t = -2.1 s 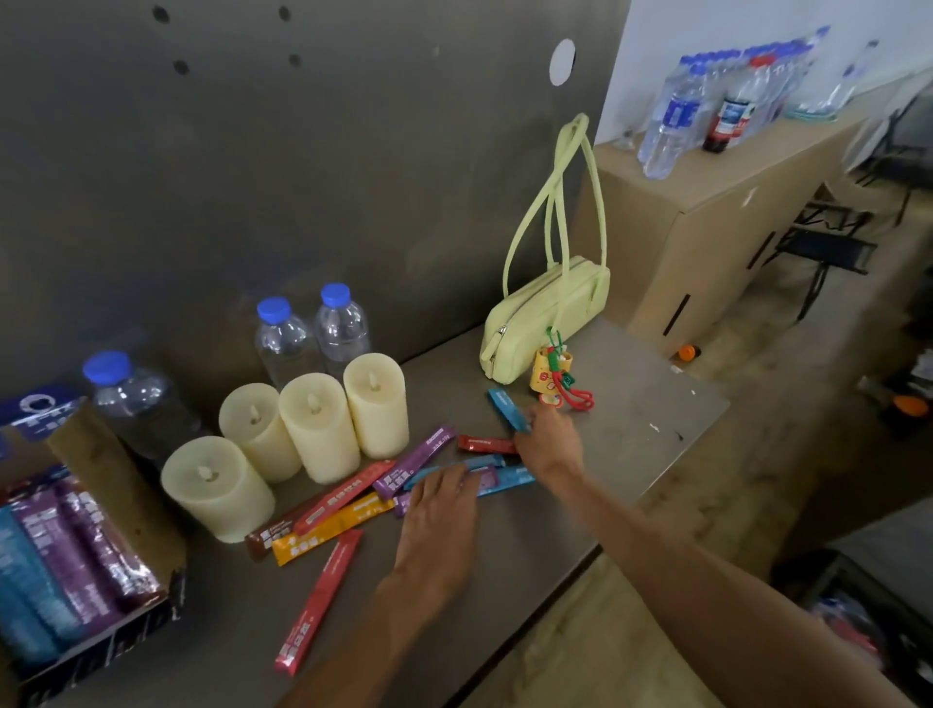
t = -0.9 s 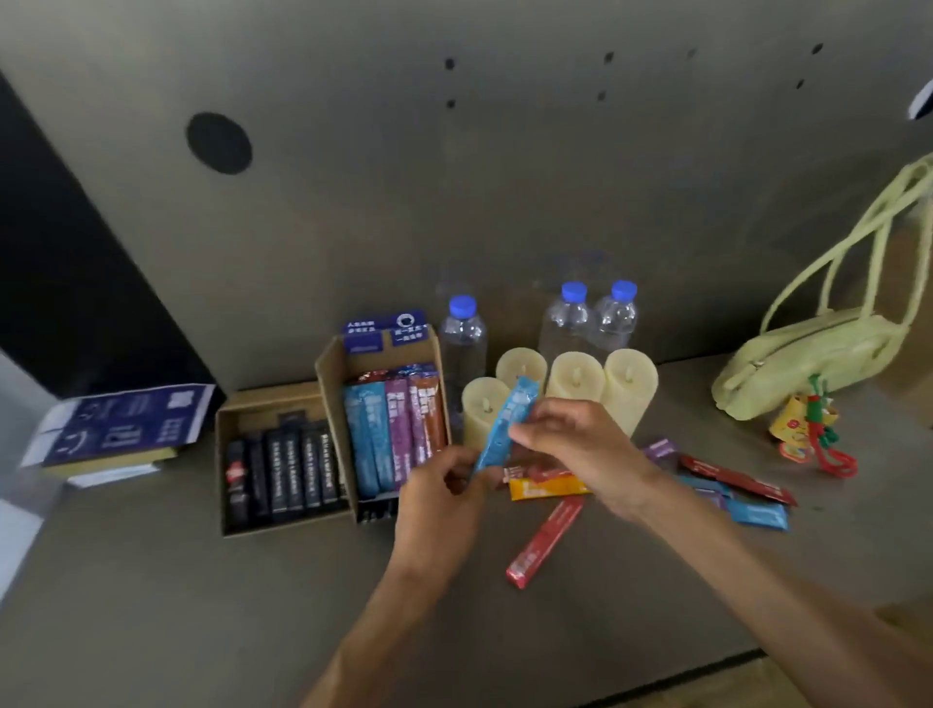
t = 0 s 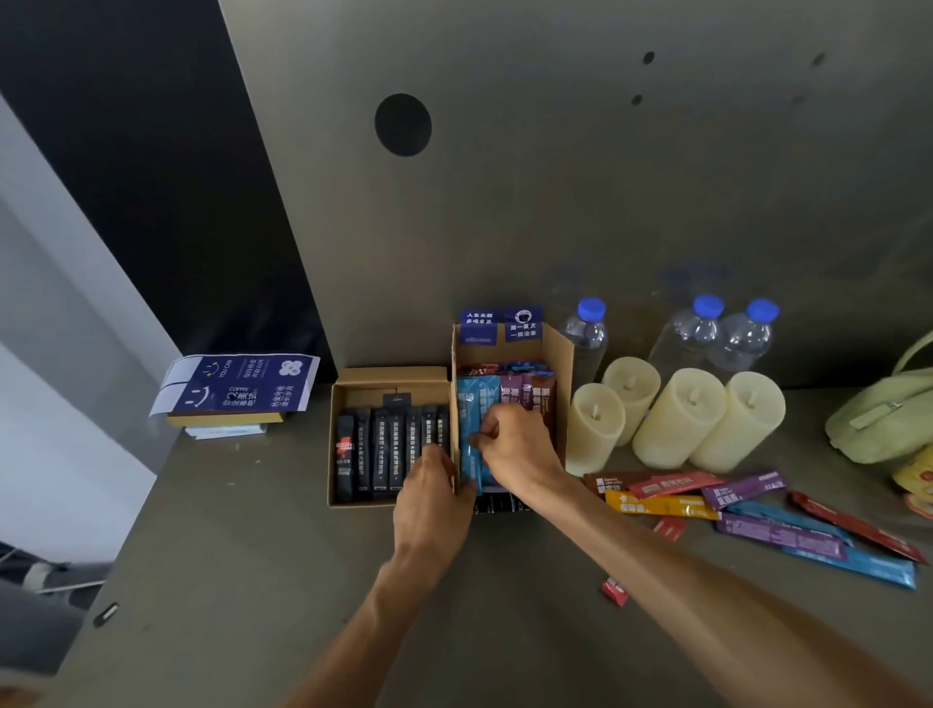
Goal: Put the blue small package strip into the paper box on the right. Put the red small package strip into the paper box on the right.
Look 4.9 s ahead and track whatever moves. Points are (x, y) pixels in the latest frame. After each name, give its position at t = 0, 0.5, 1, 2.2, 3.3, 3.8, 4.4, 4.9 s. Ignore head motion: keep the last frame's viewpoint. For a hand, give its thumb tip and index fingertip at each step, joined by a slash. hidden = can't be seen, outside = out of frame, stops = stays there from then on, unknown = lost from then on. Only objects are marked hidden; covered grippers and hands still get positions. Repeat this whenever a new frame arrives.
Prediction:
red package strip: (618, 587) (618, 587) (618, 587) (597, 505) (533, 431) stops
left hand: (467, 477)/(451, 471) (471, 478)/(449, 476) (507, 543)/(493, 556) (592, 506)/(574, 455) (532, 443)/(524, 410) (519, 466)/(526, 399) (557, 480)/(555, 437) (674, 508)/(676, 489)
right hand: (473, 435)/(480, 434) (467, 439)/(475, 441) (588, 524)/(594, 535) (620, 544)/(621, 539) (562, 471)/(554, 472) (562, 473)/(555, 475) (593, 490)/(589, 487) (776, 556)/(772, 558)

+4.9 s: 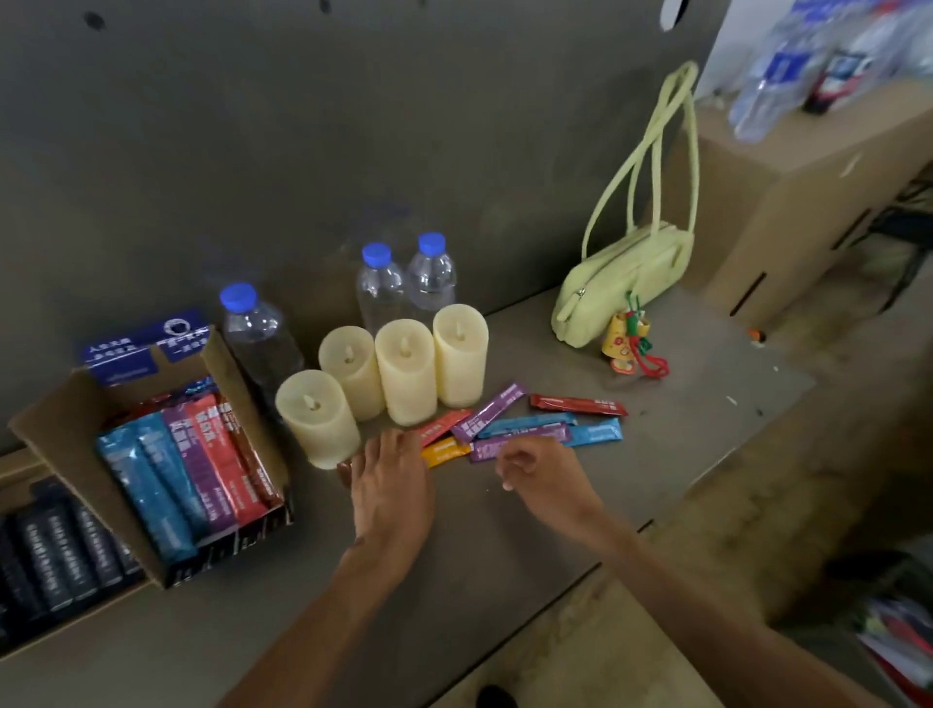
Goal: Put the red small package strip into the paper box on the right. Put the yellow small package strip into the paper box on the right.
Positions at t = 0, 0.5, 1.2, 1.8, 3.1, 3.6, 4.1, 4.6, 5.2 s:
red package strip: (439, 428) (435, 428) (377, 443) (238, 488) (174, 483) (167, 476) stops
yellow package strip: (442, 453) (442, 453) (442, 453) (442, 453) (442, 453) (442, 453) (433, 472) (370, 457) (207, 465)
left hand: (417, 464)/(417, 443) (405, 454)/(416, 448) (367, 456)/(362, 451) (183, 528)/(153, 547) (147, 548)/(98, 562) (335, 545)/(322, 555) (390, 496)/(381, 476) (353, 468)/(343, 454) (185, 494)/(187, 494)
right hand: (505, 468)/(497, 474) (487, 425)/(480, 437) (400, 502)/(387, 492) (238, 520)/(249, 528) (185, 512)/(209, 495) (402, 507)/(417, 515) (459, 475)/(459, 461) (382, 494)/(375, 502) (268, 483)/(266, 485)

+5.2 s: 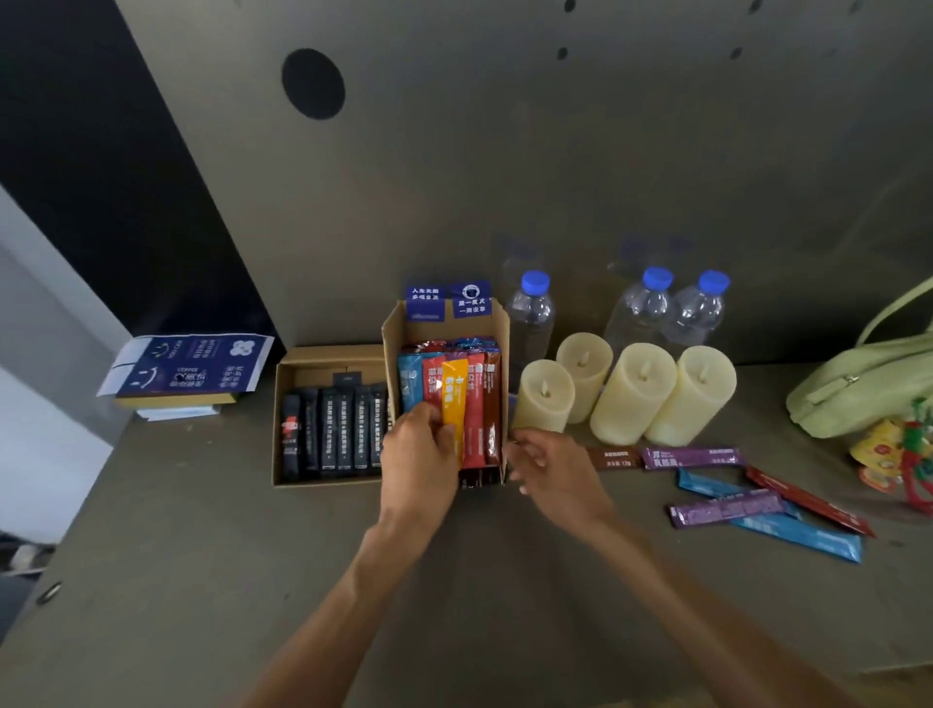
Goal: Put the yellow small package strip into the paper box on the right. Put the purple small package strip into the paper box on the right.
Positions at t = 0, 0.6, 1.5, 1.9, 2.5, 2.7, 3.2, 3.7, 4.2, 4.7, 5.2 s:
purple package strip: (725, 508) (725, 508) (725, 508) (725, 508) (736, 506) (743, 493) (737, 501) (614, 463) (474, 417) (481, 406) (488, 411)
left hand: (446, 425)/(446, 425) (451, 455)/(456, 389) (442, 462)/(450, 382) (538, 482)/(555, 453) (721, 516)/(711, 485) (738, 508)/(732, 513) (728, 506)/(743, 535) (605, 497)/(609, 518) (468, 451)/(465, 445) (481, 431)/(469, 422) (469, 462)/(479, 398)
right hand: (506, 443)/(498, 444) (509, 444)/(497, 443) (507, 446)/(501, 439) (584, 483)/(585, 480) (816, 530)/(803, 522) (802, 508)/(795, 496) (781, 440)/(762, 466) (635, 419)/(627, 436) (497, 447)/(502, 435) (503, 445)/(502, 440) (505, 445)/(500, 440)

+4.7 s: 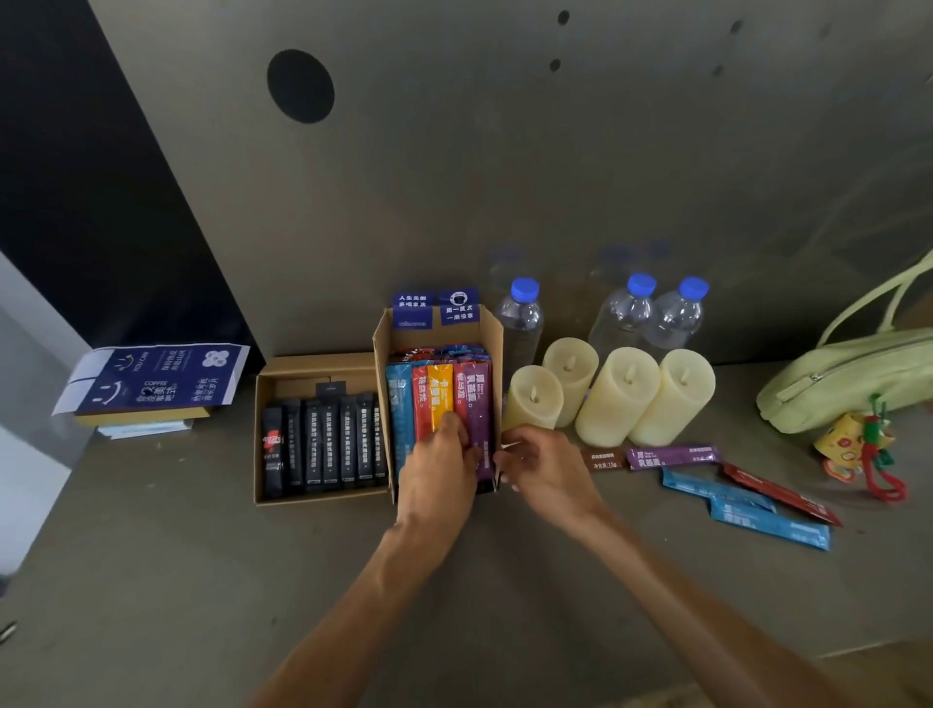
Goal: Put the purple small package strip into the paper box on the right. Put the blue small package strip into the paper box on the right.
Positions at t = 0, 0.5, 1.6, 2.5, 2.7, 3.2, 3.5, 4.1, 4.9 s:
blue package strip: (770, 523) (770, 523) (770, 523) (795, 544) (775, 524) (554, 447) (428, 423) (396, 419) (410, 418)
left hand: (474, 440)/(461, 431) (461, 471)/(471, 406) (646, 541)/(653, 523) (748, 535)/(754, 535) (741, 505)/(753, 498) (486, 439)/(496, 429) (389, 441)/(385, 427) (412, 476)/(381, 467) (418, 489)/(402, 492)
right hand: (496, 453)/(495, 448) (498, 453)/(493, 448) (687, 511)/(681, 507) (807, 562)/(800, 521) (768, 540)/(760, 532) (559, 474)/(573, 494) (431, 443)/(436, 438) (408, 437)/(416, 444) (437, 446)/(447, 452)

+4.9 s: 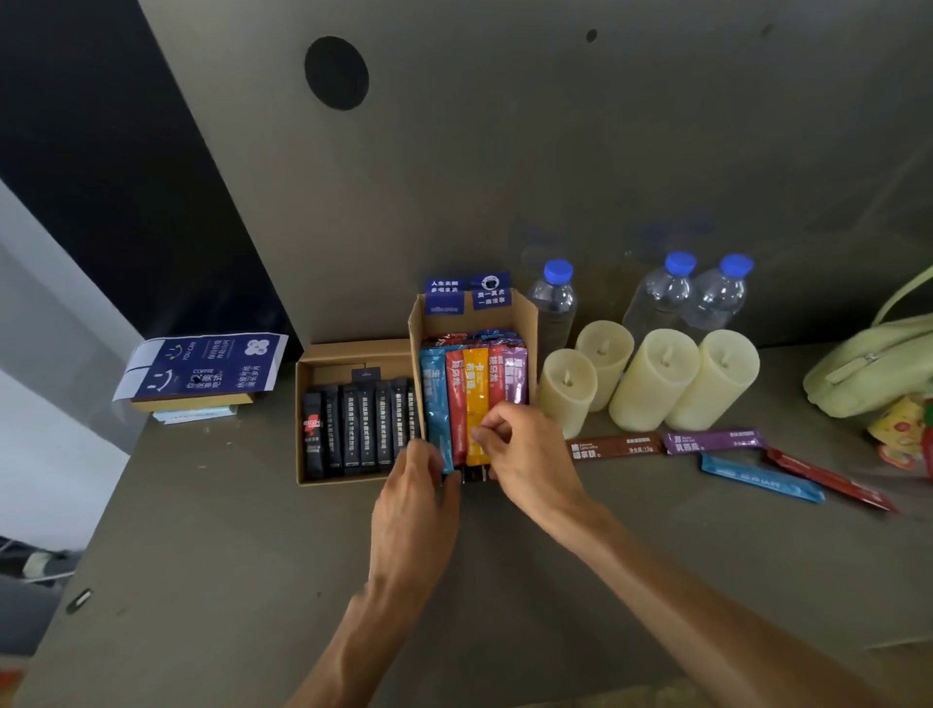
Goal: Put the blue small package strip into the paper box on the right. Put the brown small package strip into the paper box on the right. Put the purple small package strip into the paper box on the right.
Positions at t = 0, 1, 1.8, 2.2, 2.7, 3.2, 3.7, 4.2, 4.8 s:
brown package strip: (612, 447) (607, 489) (584, 470) (486, 405) (498, 405) (496, 397) (503, 390) stops
left hand: (454, 470)/(439, 473) (577, 528)/(595, 476) (581, 457)/(577, 457) (480, 411)/(483, 407) (494, 416)/(486, 398) (493, 464)/(498, 388) (553, 454)/(566, 425) (679, 476)/(683, 453) (670, 454)/(679, 455)
right hand: (472, 428)/(481, 434) (639, 490)/(633, 472) (603, 499)/(607, 498) (537, 453)/(544, 449) (542, 446)/(539, 453) (536, 445)/(532, 448) (584, 460)/(577, 467) (758, 499)/(743, 502) (741, 441)/(731, 430)

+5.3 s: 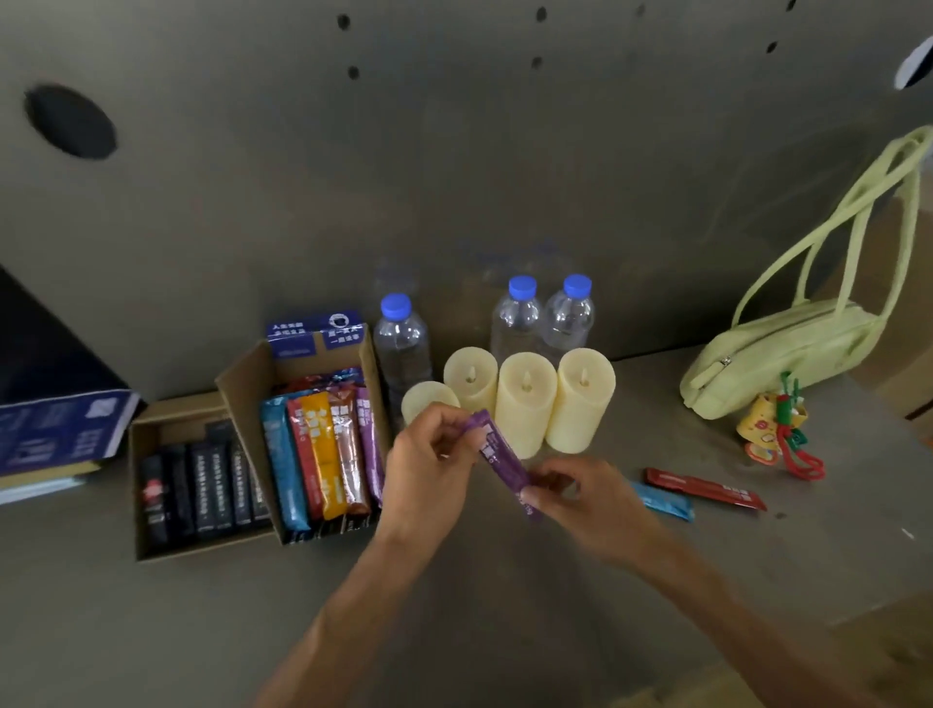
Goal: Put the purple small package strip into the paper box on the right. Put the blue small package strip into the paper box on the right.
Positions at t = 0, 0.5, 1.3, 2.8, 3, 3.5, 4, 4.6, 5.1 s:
purple package strip: (501, 460) (329, 479) (298, 465) stops
blue package strip: (659, 501) (659, 501) (659, 501) (645, 506) (635, 509) (564, 486) (447, 481) (318, 460) (312, 504)
left hand: (482, 430)/(479, 425) (254, 491)/(236, 453) (305, 510)/(241, 448) (596, 508)/(617, 489) (600, 486)/(606, 489) (513, 466)/(524, 475) (431, 439)/(434, 435) (318, 426)/(309, 420) (321, 488)/(307, 423)
right hand: (521, 492)/(517, 485) (329, 514)/(332, 516) (299, 472)/(306, 475) (664, 524)/(662, 491) (652, 521)/(647, 498) (621, 484)/(605, 469) (484, 532)/(489, 535) (373, 511)/(385, 504) (374, 504)/(384, 499)

